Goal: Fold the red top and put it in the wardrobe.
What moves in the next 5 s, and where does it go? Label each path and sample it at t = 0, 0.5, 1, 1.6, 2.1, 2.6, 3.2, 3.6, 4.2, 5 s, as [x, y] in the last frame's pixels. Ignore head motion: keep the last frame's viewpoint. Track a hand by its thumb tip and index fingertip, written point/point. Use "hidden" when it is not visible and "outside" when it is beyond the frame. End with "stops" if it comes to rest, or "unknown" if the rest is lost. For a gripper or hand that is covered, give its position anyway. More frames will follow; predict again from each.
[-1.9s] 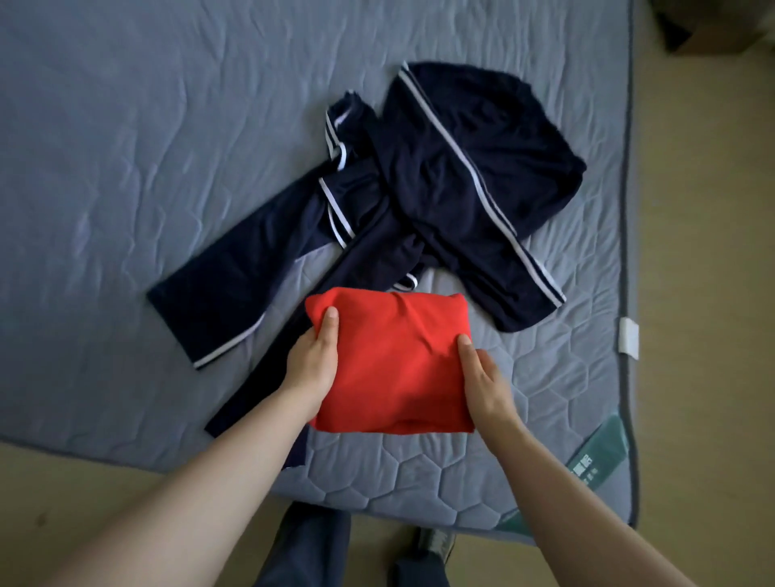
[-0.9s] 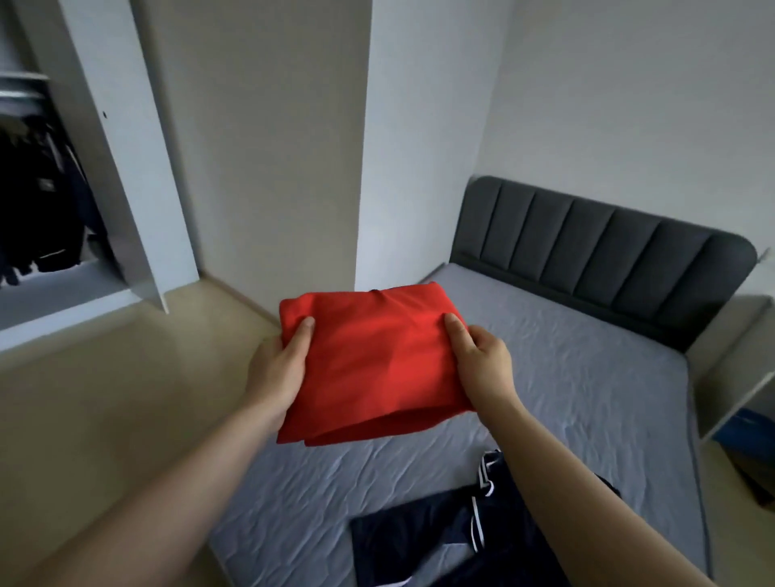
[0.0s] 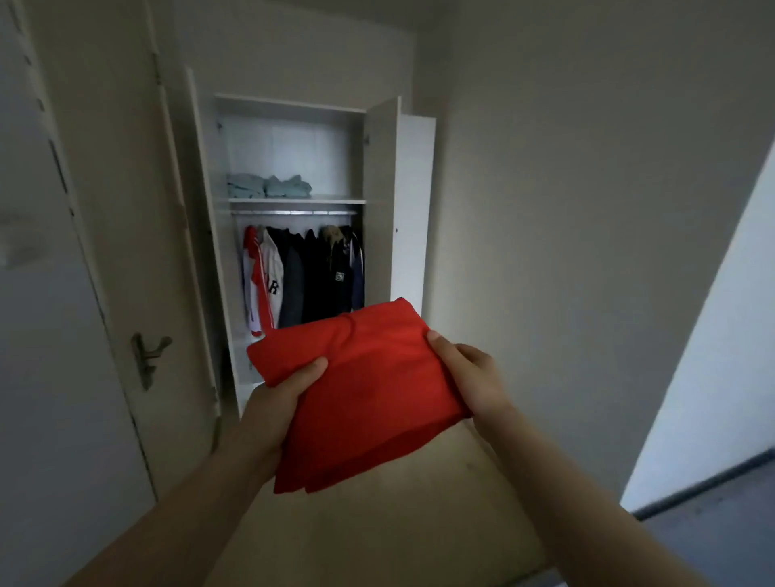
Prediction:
folded red top: [363, 390] [270, 270] [295, 229] [290, 211] [308, 200] [308, 186] [318, 183] [316, 184] [312, 185] [309, 183]
left hand: [327, 362]/[316, 358] [254, 259]/[246, 266] [268, 223]/[267, 229] [286, 205]/[289, 211] [302, 194]/[302, 196] [303, 180]/[305, 183] [312, 180]/[308, 181] [307, 183]/[302, 180] stops
right hand: [430, 331]/[427, 357] [296, 254]/[309, 261] [313, 222]/[318, 220] [305, 204]/[307, 206] [316, 194]/[319, 194] [317, 185]/[319, 180] [325, 181]/[326, 180] [314, 184]/[316, 181] stops

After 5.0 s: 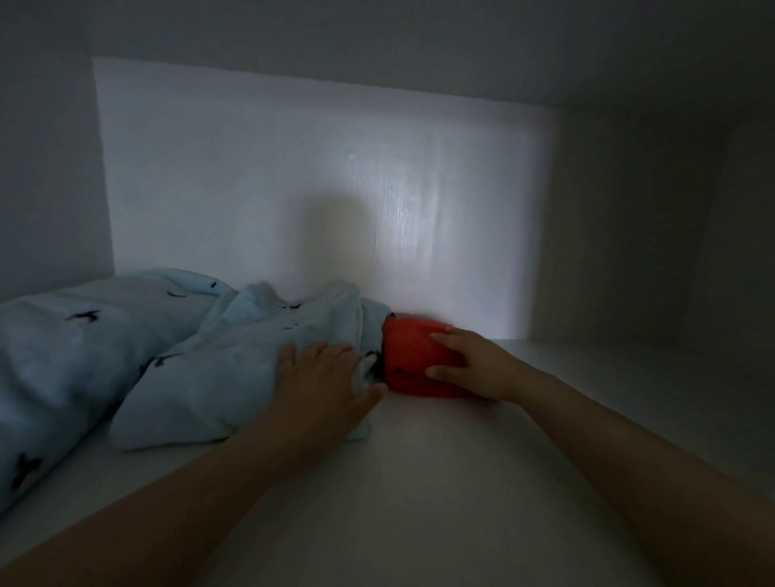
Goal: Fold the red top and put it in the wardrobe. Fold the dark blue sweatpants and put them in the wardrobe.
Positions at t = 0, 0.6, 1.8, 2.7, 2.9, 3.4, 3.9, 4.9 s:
folded red top: [419, 356] [381, 357] hidden hidden hidden hidden hidden hidden
left hand: [383, 376]/[369, 342] [486, 422]/[477, 384] unknown
right hand: [425, 371]/[427, 334] [605, 427]/[603, 404] unknown

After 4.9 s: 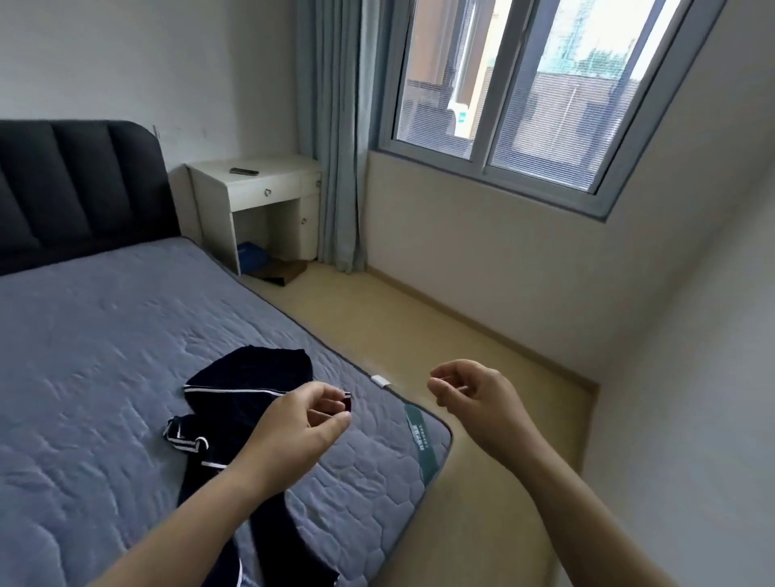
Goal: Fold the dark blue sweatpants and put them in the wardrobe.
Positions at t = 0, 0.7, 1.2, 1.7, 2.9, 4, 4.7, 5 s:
dark blue sweatpants with white stripes: [252, 387] [252, 387] [252, 387] [252, 387] [277, 400] [317, 434] [315, 443] [316, 432]
left hand: [350, 414]/[349, 402] [326, 330]/[324, 322] [317, 335]/[312, 333] [303, 403]/[297, 406] [294, 409]/[284, 411] [303, 431]/[295, 443] [280, 409]/[272, 414] [289, 395]/[290, 391]
right hand: [428, 379]/[431, 377] [377, 299]/[376, 300] [347, 308]/[348, 309] [326, 370]/[326, 371] [328, 409]/[338, 407] [349, 447]/[352, 439] [317, 404]/[317, 406] [307, 394]/[294, 372]

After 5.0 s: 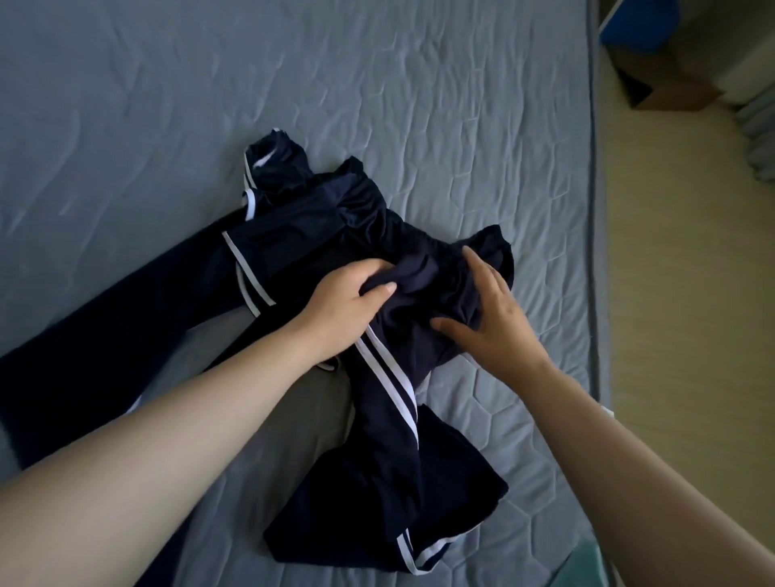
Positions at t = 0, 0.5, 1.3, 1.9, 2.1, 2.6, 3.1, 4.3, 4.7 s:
right hand: [432, 320]/[466, 248] [612, 52]/outside unknown

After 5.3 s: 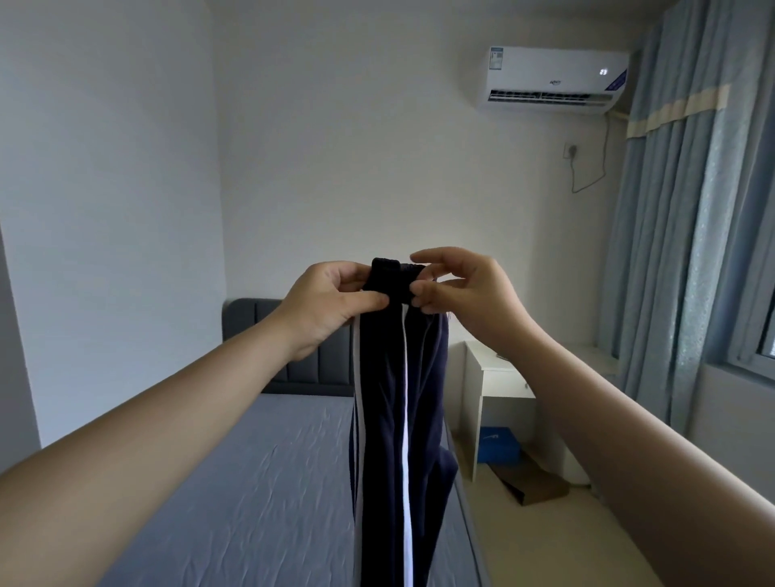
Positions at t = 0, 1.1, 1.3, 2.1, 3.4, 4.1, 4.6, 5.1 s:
dark blue sweatpants with white stripes: [402, 442] [357, 446] [373, 438] [356, 452] [348, 508] [350, 509] [471, 505] outside
left hand: [385, 299]/[393, 276] [317, 307]/[339, 292] [307, 306]/[328, 294] [332, 309]/[327, 296] [375, 347]/[359, 345] [335, 328]/[300, 325] [411, 334]/[385, 338] [638, 456]/[612, 461]
right hand: [414, 289]/[412, 263] [390, 303]/[413, 303] [399, 291]/[403, 264] [404, 353]/[399, 350] [424, 464]/[432, 468] [431, 497]/[430, 475] [555, 470]/[550, 486] outside

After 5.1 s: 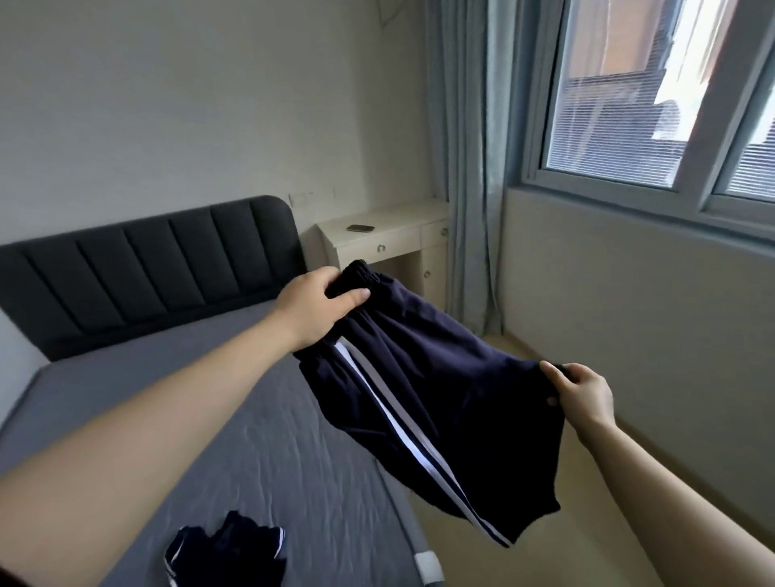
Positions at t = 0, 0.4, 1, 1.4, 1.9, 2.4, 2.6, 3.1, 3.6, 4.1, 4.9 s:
dark blue sweatpants with white stripes: [448, 411] [464, 504] outside outside outside outside outside outside outside outside outside
second dark blue sweatpants with white stripes: [226, 554] [226, 554] [226, 554] [226, 554] [226, 554] outside outside outside [212, 585] [238, 579] [238, 579]
left hand: [369, 287]/[352, 299] [358, 393]/[343, 404] outside outside outside outside outside outside outside outside outside
right hand: [541, 362]/[545, 377] [517, 429]/[523, 441] [336, 559]/[342, 570] outside outside outside outside outside outside outside outside

